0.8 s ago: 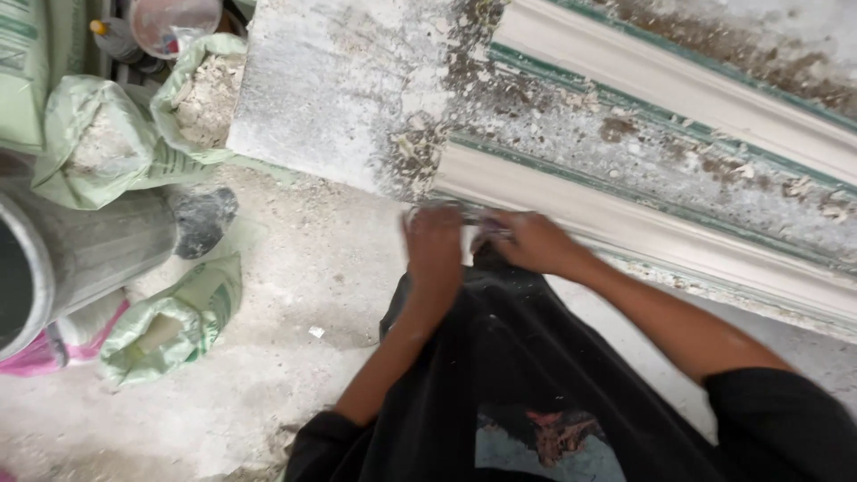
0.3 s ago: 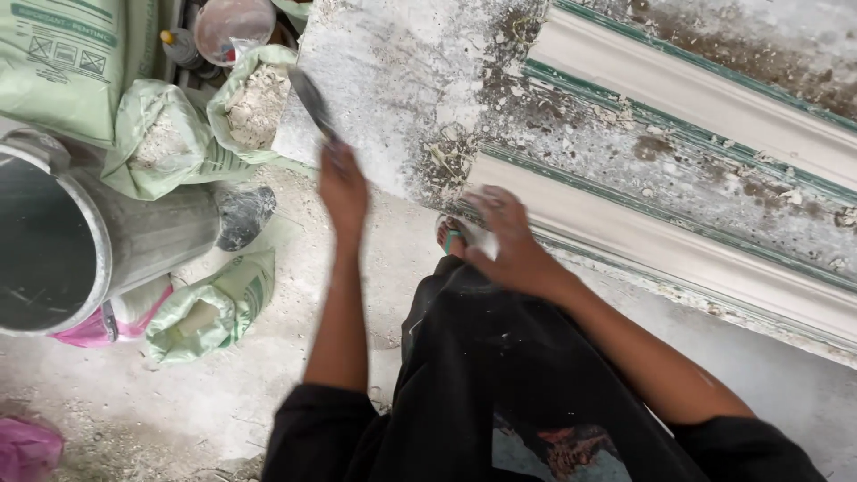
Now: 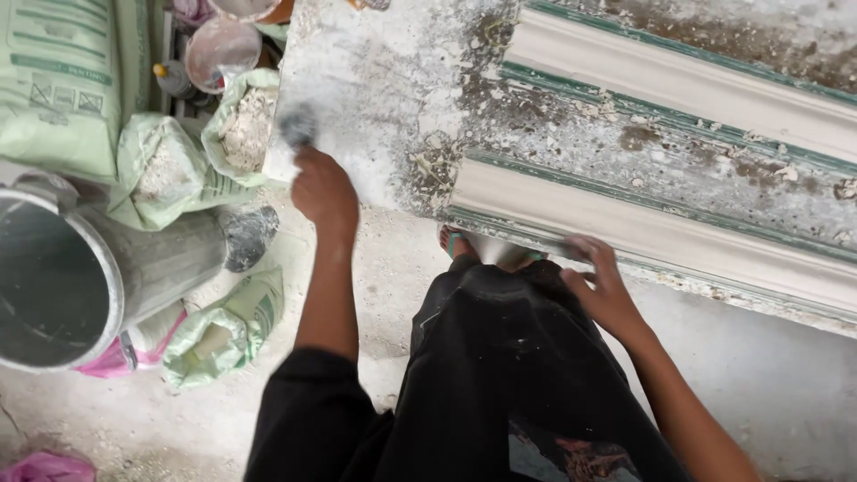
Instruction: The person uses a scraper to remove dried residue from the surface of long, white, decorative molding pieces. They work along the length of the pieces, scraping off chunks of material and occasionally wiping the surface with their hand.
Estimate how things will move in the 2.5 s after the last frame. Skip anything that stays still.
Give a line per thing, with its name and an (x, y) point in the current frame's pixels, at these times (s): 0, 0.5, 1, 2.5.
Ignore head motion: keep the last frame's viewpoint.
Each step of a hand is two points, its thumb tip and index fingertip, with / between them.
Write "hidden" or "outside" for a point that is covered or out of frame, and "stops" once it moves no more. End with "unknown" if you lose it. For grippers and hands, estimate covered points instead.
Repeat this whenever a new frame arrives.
dark metal scraper: (299, 131) (282, 104) (224, 150) (517, 271)
left hand: (313, 157)/(294, 155) (289, 120)/(297, 117) (226, 175)/(217, 174) (493, 287)/(500, 272)
right hand: (564, 273)/(569, 240) (601, 276)/(604, 254) (598, 286)/(598, 272) (554, 254)/(594, 245)

